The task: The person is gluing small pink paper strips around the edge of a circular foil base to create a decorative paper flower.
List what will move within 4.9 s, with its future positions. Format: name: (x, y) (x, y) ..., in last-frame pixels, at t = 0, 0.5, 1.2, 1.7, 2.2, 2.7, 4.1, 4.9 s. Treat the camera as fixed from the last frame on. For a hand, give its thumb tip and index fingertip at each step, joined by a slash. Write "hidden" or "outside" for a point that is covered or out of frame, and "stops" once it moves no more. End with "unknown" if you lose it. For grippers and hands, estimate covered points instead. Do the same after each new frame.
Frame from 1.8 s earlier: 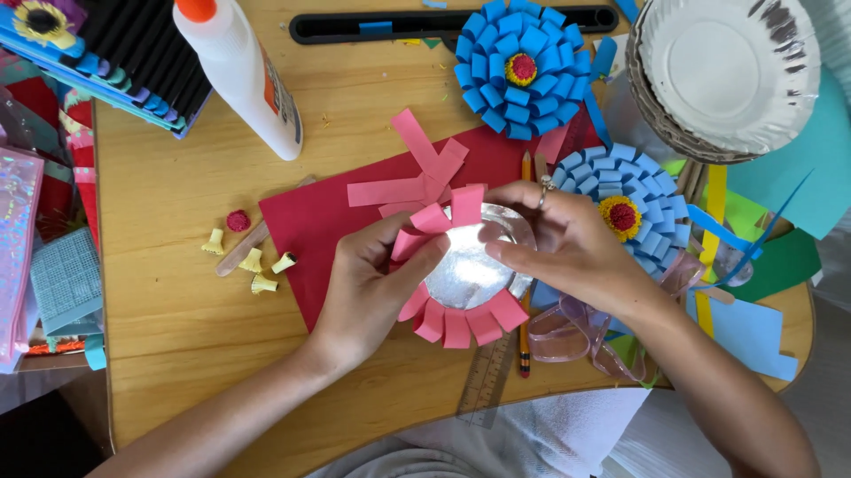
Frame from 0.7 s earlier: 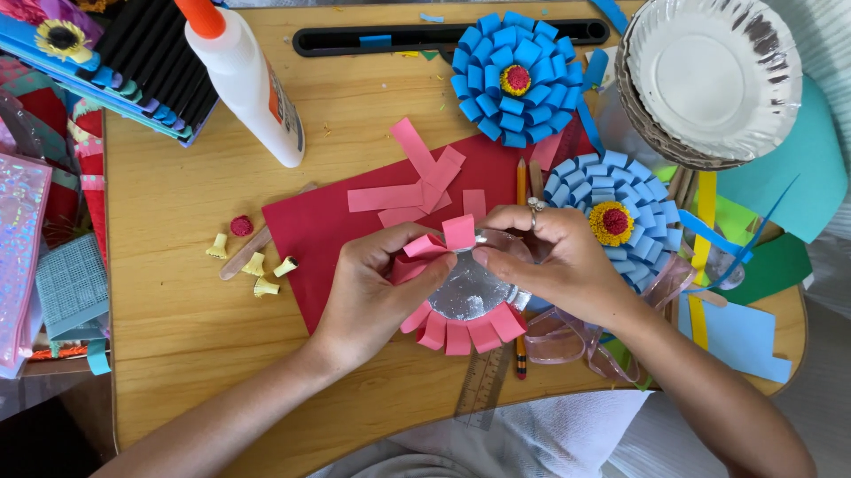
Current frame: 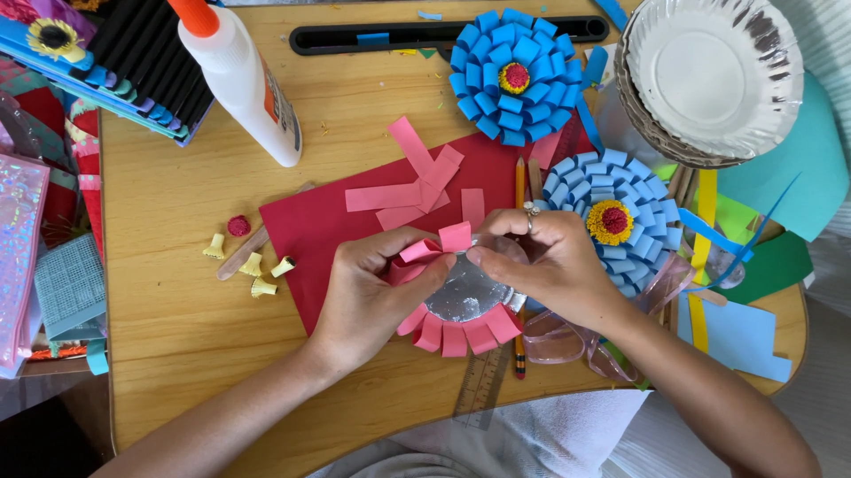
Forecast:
foil base with pink paper petals: (461, 287) (462, 286) (465, 265) (457, 251) (453, 256) (452, 255) (453, 256) (404, 283)
left hand: (454, 256)/(456, 261) (451, 256)/(456, 263) (462, 255)/(453, 261) (444, 246)/(394, 276) (442, 251)/(434, 265) (439, 249)/(427, 272) (439, 252)/(437, 257) (410, 247)/(404, 212)
right hand: (481, 256)/(480, 264) (480, 256)/(479, 267) (485, 228)/(468, 221) (497, 240)/(518, 253) (475, 251)/(437, 233) (478, 241)/(440, 223) (524, 239)/(482, 207) (528, 187)/(545, 189)

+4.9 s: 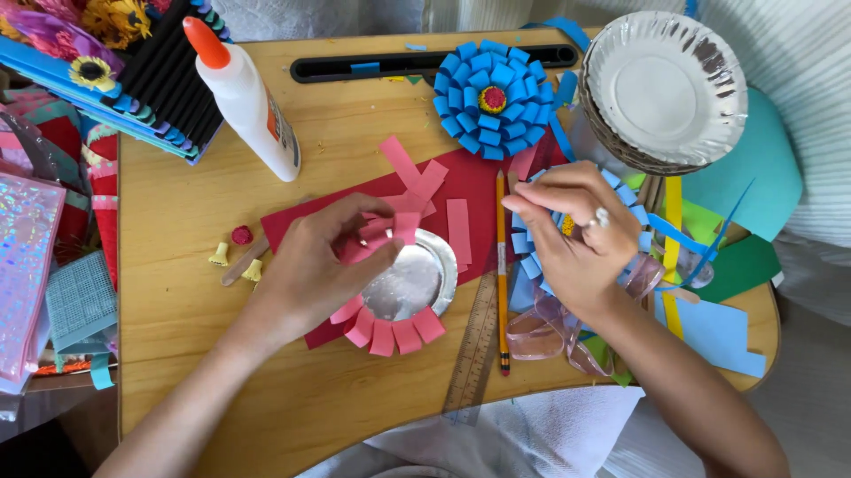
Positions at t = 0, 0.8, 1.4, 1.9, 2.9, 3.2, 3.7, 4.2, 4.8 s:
foil base with pink paper petals: (398, 283) (398, 309) stops
white glue bottle with orange cap: (253, 110) (253, 110) (253, 110) (253, 110) (253, 110) (253, 110) (253, 110) (255, 102) (547, 73)
pink paper strip: (400, 162) (400, 162) (395, 151) (429, 234) (364, 190) (387, 209) (390, 223) (368, 215) (385, 226)
left hand: (401, 247)/(397, 217) (373, 218)/(361, 252) (358, 211)/(360, 208) (418, 262)/(428, 269) (364, 218)/(371, 226) (381, 235)/(377, 240) (379, 237)/(372, 221) (370, 240)/(367, 227) (379, 254)/(382, 245)
right hand: (503, 191)/(517, 191) (433, 174)/(416, 174) (387, 145)/(370, 116) (437, 229)/(437, 207) (441, 212)/(393, 192) (435, 242)/(410, 222) (365, 159)/(372, 156) (235, 158)/(243, 66) (508, 118)/(548, 49)

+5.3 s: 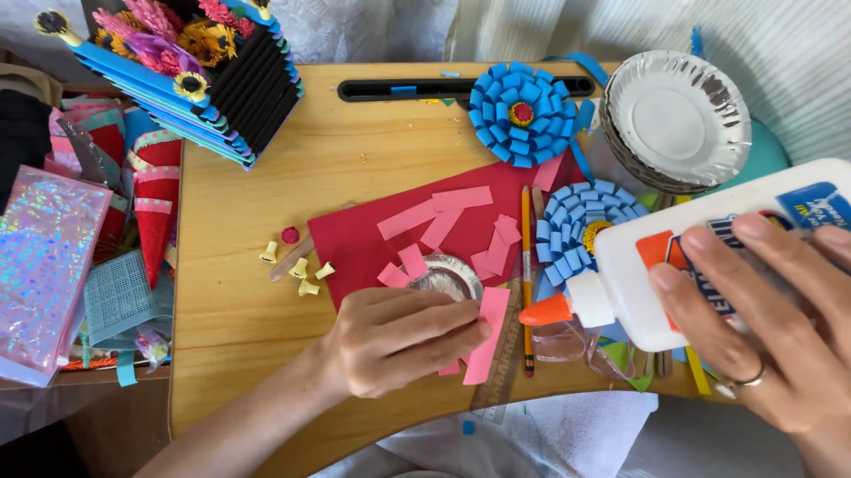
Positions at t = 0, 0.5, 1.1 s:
white glue bottle with orange cap: (718, 259) (696, 242) (694, 244)
right hand: (670, 304)/(659, 272) (623, 304)/(612, 250) (614, 310)/(606, 256)

